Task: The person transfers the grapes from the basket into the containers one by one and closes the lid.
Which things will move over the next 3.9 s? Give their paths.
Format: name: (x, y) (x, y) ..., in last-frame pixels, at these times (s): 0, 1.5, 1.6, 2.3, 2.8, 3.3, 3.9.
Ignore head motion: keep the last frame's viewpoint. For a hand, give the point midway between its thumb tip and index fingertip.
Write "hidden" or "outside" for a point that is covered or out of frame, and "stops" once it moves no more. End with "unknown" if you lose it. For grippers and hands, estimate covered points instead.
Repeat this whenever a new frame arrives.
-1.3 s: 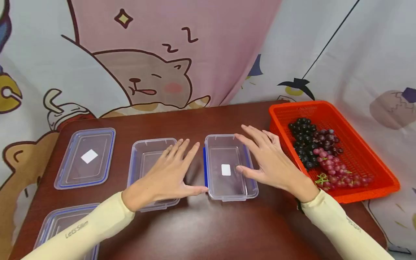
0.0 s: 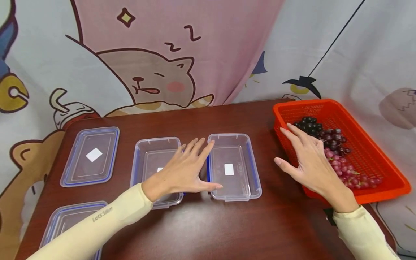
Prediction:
right hand: (283, 145) (312, 142) (312, 141) (319, 143) (312, 150) (306, 160) (312, 155)

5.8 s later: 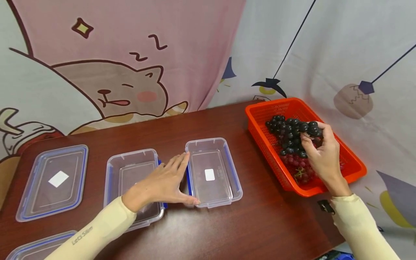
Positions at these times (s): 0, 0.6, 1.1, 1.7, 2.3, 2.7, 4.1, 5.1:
large bunch of black grapes: (297, 136) (291, 134) (278, 141) (257, 151) (239, 160) (230, 164) (207, 176) (208, 179)
right hand: (313, 130) (307, 129) (293, 135) (267, 146) (247, 157) (237, 165) (209, 185) (209, 175)

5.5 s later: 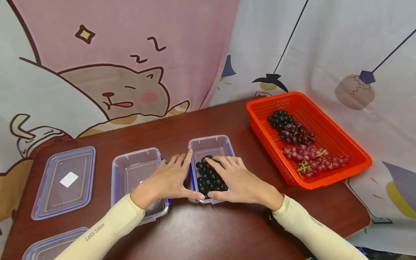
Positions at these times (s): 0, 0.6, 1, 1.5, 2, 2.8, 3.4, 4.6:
right hand: (212, 177) (213, 174) (217, 171) (221, 165) (228, 154) (238, 136) (247, 125) (267, 101)

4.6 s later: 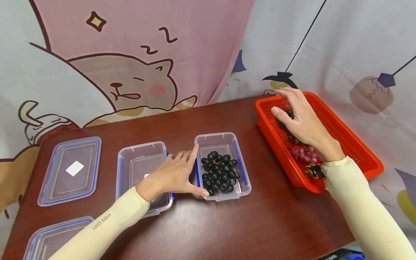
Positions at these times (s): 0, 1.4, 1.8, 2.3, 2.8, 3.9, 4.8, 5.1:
right hand: (279, 100) (291, 97) (292, 100) (292, 105) (292, 109) (292, 114) stops

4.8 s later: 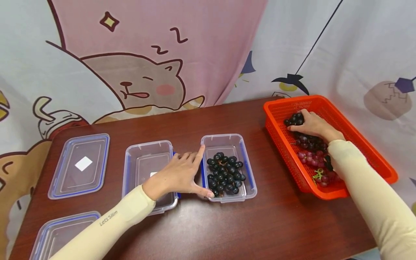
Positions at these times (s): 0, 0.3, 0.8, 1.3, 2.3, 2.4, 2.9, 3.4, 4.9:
small bunch of black grapes: (296, 120) (296, 119) (298, 115) (298, 110) (295, 101) (293, 101) (286, 105) (273, 111) (242, 125)
right hand: (300, 120) (300, 119) (302, 114) (302, 109) (298, 101) (297, 101) (289, 104) (276, 110) (244, 125)

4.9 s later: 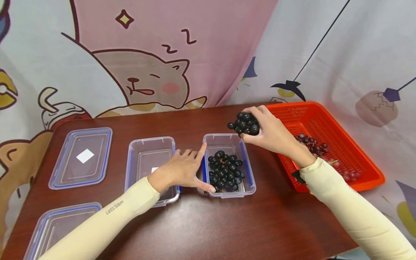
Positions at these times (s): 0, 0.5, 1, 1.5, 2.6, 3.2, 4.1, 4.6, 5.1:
small bunch of black grapes: (246, 124) (234, 132) (223, 135) (222, 140) (219, 147) (217, 149) (223, 151) (221, 151) (218, 153)
right hand: (247, 125) (235, 132) (225, 136) (224, 139) (222, 151) (219, 159) (238, 156) (234, 161) (215, 162)

